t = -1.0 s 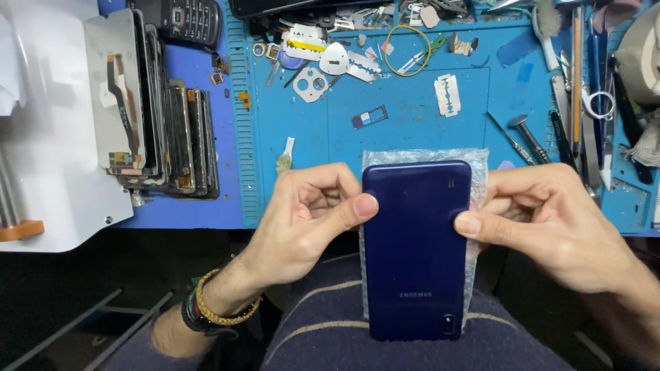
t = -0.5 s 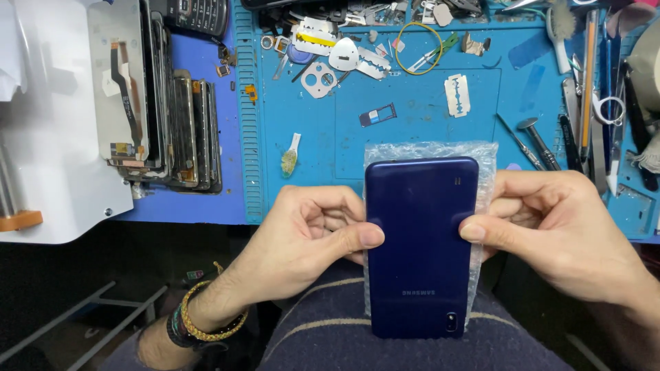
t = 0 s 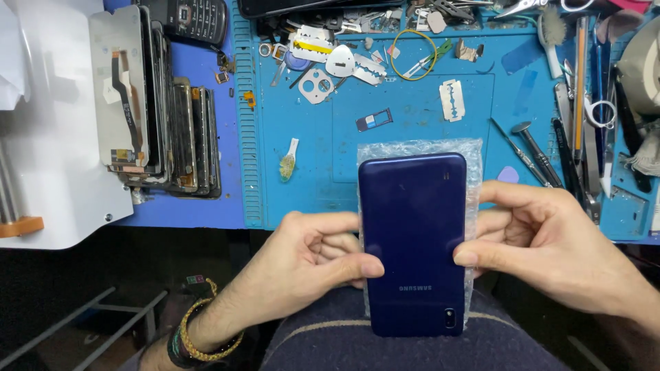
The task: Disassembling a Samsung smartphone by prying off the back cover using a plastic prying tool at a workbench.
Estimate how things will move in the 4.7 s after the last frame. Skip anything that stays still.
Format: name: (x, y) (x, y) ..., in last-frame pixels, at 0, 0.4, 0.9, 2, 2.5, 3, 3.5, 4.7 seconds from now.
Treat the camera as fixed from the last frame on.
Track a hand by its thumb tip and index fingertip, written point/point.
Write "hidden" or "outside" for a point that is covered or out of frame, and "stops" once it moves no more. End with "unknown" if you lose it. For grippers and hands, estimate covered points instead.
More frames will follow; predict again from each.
blue Samsung phone with bubble wrap: (415, 244) (416, 240) (431, 117) (464, 58) (463, 44) (473, 40) (463, 30) (466, 36)
left hand: (375, 260)/(367, 251) (381, 254)/(374, 271) (384, 130)/(396, 119) (392, 119)/(406, 116) (373, 103)/(393, 103) (387, 120)/(398, 132) (420, 140)/(428, 142) (401, 138)/(416, 131)
right hand: (466, 252)/(449, 218) (458, 237)/(448, 214) (474, 126)/(472, 89) (472, 137)/(463, 86) (466, 119)/(462, 70) (475, 109)/(466, 69) (458, 104)/(463, 50) (475, 108)/(468, 62)

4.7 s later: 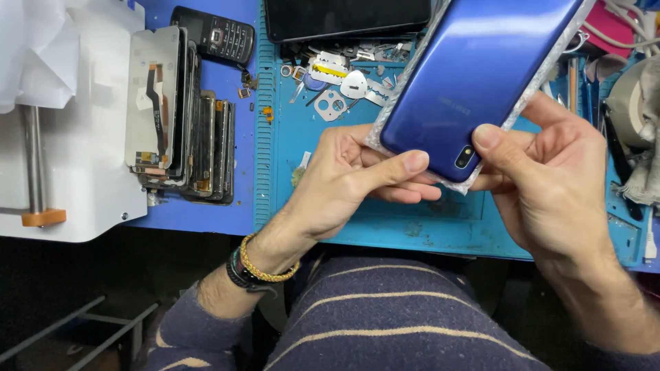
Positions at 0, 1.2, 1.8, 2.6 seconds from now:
blue Samsung phone with bubble wrap: (481, 70) (459, 92) (417, 61) (427, 128)
left hand: (418, 153)/(431, 149) (434, 100)/(434, 150) (410, 108)/(406, 136) (372, 122)/(358, 84)
right hand: (486, 132)/(481, 93) (513, 120)/(471, 110) (487, 144)/(460, 150) (521, 176)/(535, 143)

